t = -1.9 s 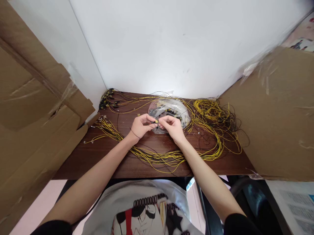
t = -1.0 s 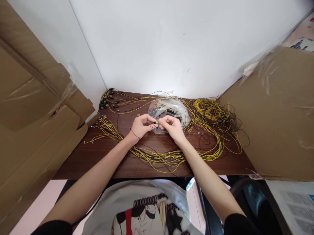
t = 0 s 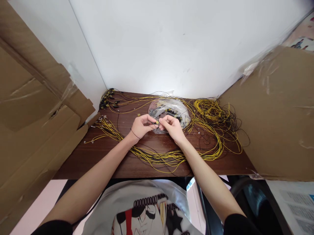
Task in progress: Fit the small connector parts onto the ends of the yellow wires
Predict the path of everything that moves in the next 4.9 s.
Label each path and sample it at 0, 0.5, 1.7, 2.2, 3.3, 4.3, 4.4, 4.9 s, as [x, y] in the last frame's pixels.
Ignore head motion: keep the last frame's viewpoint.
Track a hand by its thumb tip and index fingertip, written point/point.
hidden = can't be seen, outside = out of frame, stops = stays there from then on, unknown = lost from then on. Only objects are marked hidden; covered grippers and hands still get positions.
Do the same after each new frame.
small black and yellow connector: [158, 123] [158, 123] [152, 120] [147, 114] [132, 107] [145, 112] [146, 112] [141, 109]
thin black wire: hidden hidden hidden [160, 128] [166, 119] [175, 111] [175, 111] [173, 117]
left hand: [160, 127]/[155, 124] [160, 127]/[156, 123] [153, 124]/[158, 117] [150, 117]/[148, 110] [138, 108]/[134, 102] [147, 117]/[147, 107] [145, 114]/[146, 107] [140, 109]/[139, 103]
right hand: [159, 119]/[161, 124] [159, 119]/[161, 124] [155, 125]/[154, 126] [159, 128]/[163, 135] [168, 118]/[165, 122] [179, 109]/[175, 110] [179, 109]/[175, 110] [177, 118]/[174, 118]

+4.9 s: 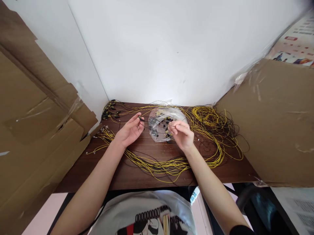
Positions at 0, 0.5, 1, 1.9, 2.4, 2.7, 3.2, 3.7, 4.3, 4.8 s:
small black and yellow connector: [142, 119] [143, 119] [144, 121] [147, 123] [148, 125] [146, 124] [147, 125] [155, 128] [157, 131] hidden
thin black wire: [172, 126] [172, 128] [170, 132] [174, 132] [174, 133] [175, 132] [167, 131] [154, 141] stops
left hand: [141, 119]/[140, 114] [141, 121]/[141, 115] [142, 122]/[141, 116] [147, 126]/[148, 119] [147, 126]/[148, 120] [145, 125]/[146, 119] [147, 125]/[148, 119] [156, 130]/[157, 125] [159, 132]/[160, 130] [158, 131]/[159, 130]
right hand: [176, 126]/[173, 127] [178, 126]/[177, 131] [172, 131]/[170, 134] [180, 120]/[184, 134] [177, 125]/[184, 134] [182, 121]/[186, 134] [170, 122]/[175, 134] [155, 133]/[156, 135] stops

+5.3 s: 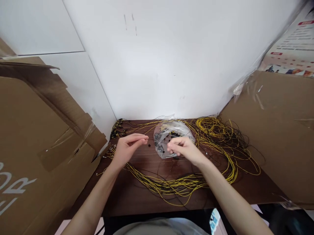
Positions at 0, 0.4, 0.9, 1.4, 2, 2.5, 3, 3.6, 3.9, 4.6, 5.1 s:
thin black wire: [167, 140] [195, 108] [196, 110] [189, 119] [190, 127] [190, 126] [190, 125] [189, 124] [194, 128] [199, 135] [191, 135]
left hand: [145, 140]/[149, 139] [125, 125]/[128, 125] [127, 122]/[128, 123] [127, 126]/[127, 126] [129, 132]/[131, 131] [162, 129]/[164, 133] [187, 120]/[190, 123] [181, 109]/[184, 111] [189, 115]/[190, 114] [187, 147]/[191, 141] [166, 143]/[169, 145]
right hand: [167, 144]/[168, 151] [237, 109]/[238, 108] [228, 115]/[225, 104] [197, 122]/[199, 119] [194, 131]/[194, 129] [193, 129]/[195, 127] [190, 133]/[190, 131] [203, 140]/[199, 140] [203, 137]/[199, 136] [200, 137]/[200, 136] [192, 137]/[191, 140]

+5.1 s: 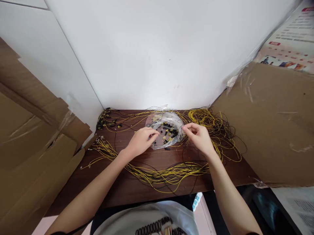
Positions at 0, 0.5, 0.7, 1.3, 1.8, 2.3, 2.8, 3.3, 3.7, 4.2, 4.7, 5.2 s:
thin yellow wire: hidden hidden hidden hidden hidden [148, 168] [150, 159] [148, 163] [150, 163] [151, 153] [148, 163] [151, 164]
left hand: [157, 135]/[160, 136] [139, 132]/[144, 132] [133, 132]/[140, 131] [138, 135]/[144, 126] [138, 133]/[143, 128] [139, 134]/[144, 131] [140, 135]/[145, 134] [140, 135]/[145, 134] [141, 136]/[145, 135] [138, 133]/[143, 133] [135, 131]/[139, 130] [136, 133]/[140, 132]
right hand: [184, 128]/[183, 131] [162, 131]/[161, 132] [159, 139]/[156, 139] [148, 161]/[149, 160] [151, 158]/[152, 160] [148, 170]/[153, 167] [152, 158]/[153, 159] [150, 163]/[154, 163] [152, 164]/[153, 164] [152, 153]/[153, 153] [148, 162]/[153, 161] [153, 164]/[155, 165]

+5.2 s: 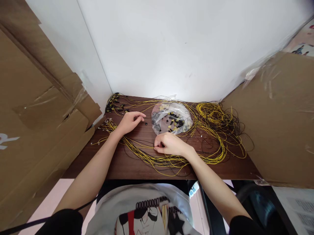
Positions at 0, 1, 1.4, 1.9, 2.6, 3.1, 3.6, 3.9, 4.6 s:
thin yellow wire: [155, 148] [165, 124] [166, 123] [166, 123] [157, 138] [161, 137] [163, 141] stops
thin black wire: hidden hidden hidden [148, 128] [141, 117] [158, 126] [157, 122] [147, 118] [163, 128]
left hand: [142, 117]/[146, 117] [137, 116]/[141, 116] [134, 120]/[140, 120] [141, 130]/[141, 130] [124, 103]/[122, 103] [156, 125]/[159, 123] [155, 122]/[157, 123] [138, 106]/[138, 108] [162, 129]/[163, 134]
right hand: [157, 148]/[158, 150] [167, 124]/[167, 123] [169, 124]/[169, 122] [169, 124]/[168, 122] [156, 138]/[155, 132] [157, 130]/[157, 132] [159, 128]/[161, 131] [161, 129]/[163, 134] [163, 127]/[165, 132]

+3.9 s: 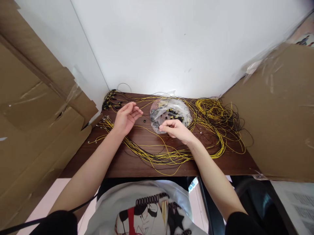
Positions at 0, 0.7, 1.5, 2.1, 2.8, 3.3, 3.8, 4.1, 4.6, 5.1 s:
thin black wire: [145, 115] [161, 125] [161, 104] [174, 111] [158, 134] [157, 133] stops
small black connector part: hidden hidden hidden hidden hidden [167, 119] [156, 121] [154, 122] [157, 120] [154, 119]
left hand: [135, 103]/[135, 105] [161, 127]/[161, 131] [121, 99]/[122, 103] [137, 110]/[139, 111] [146, 116]/[147, 123] [147, 117]/[149, 123] [157, 126]/[158, 125] [156, 125]/[157, 127] [155, 122]/[157, 124] [152, 121]/[155, 118]
right hand: [159, 127]/[162, 132] [161, 124]/[163, 129] [206, 104]/[201, 110] [233, 100]/[227, 105] [172, 117]/[169, 117] [170, 119]/[165, 119] [159, 123]/[154, 120] [158, 125]/[151, 122] [160, 121]/[155, 122] [158, 126]/[156, 122]

